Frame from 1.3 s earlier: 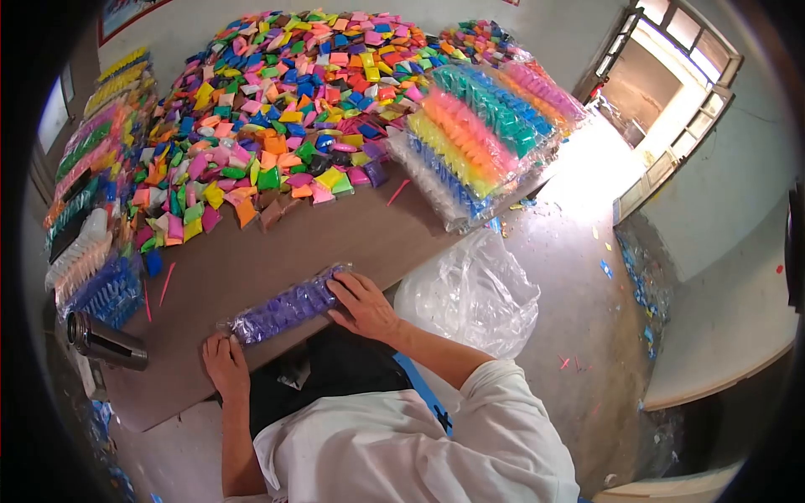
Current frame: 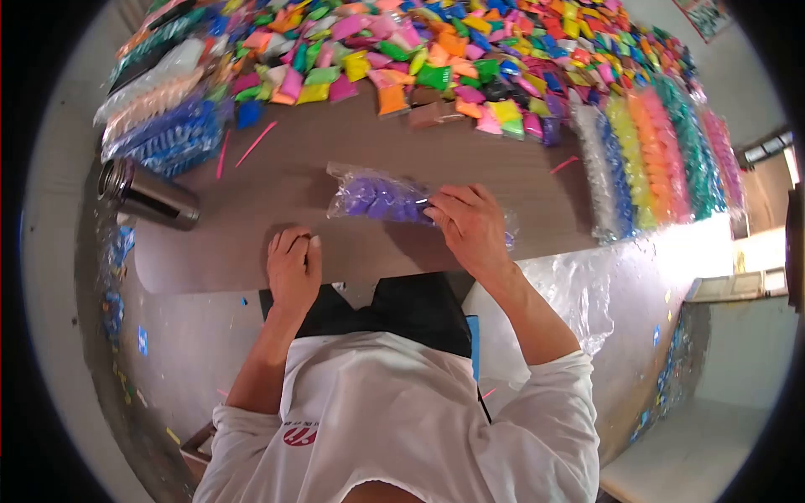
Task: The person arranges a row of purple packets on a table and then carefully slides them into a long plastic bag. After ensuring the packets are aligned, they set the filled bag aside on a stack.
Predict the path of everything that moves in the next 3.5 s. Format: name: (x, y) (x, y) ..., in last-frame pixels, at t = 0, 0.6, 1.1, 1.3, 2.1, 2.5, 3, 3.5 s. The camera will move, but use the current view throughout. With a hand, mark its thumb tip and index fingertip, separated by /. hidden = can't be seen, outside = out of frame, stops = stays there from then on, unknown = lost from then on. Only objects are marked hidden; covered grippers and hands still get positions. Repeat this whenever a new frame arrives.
long clear bag of purple packets: (419, 205) (666, 147) (750, 179) (739, 169) (729, 156) (726, 155) (718, 139) (732, 147)
right hand: (431, 214)/(433, 199) (696, 164)/(689, 162) (763, 172)/(755, 169) (751, 161)/(744, 160) (747, 141)/(749, 142) (724, 165)/(729, 158) (722, 138)/(724, 129) (491, 185)/(490, 174)

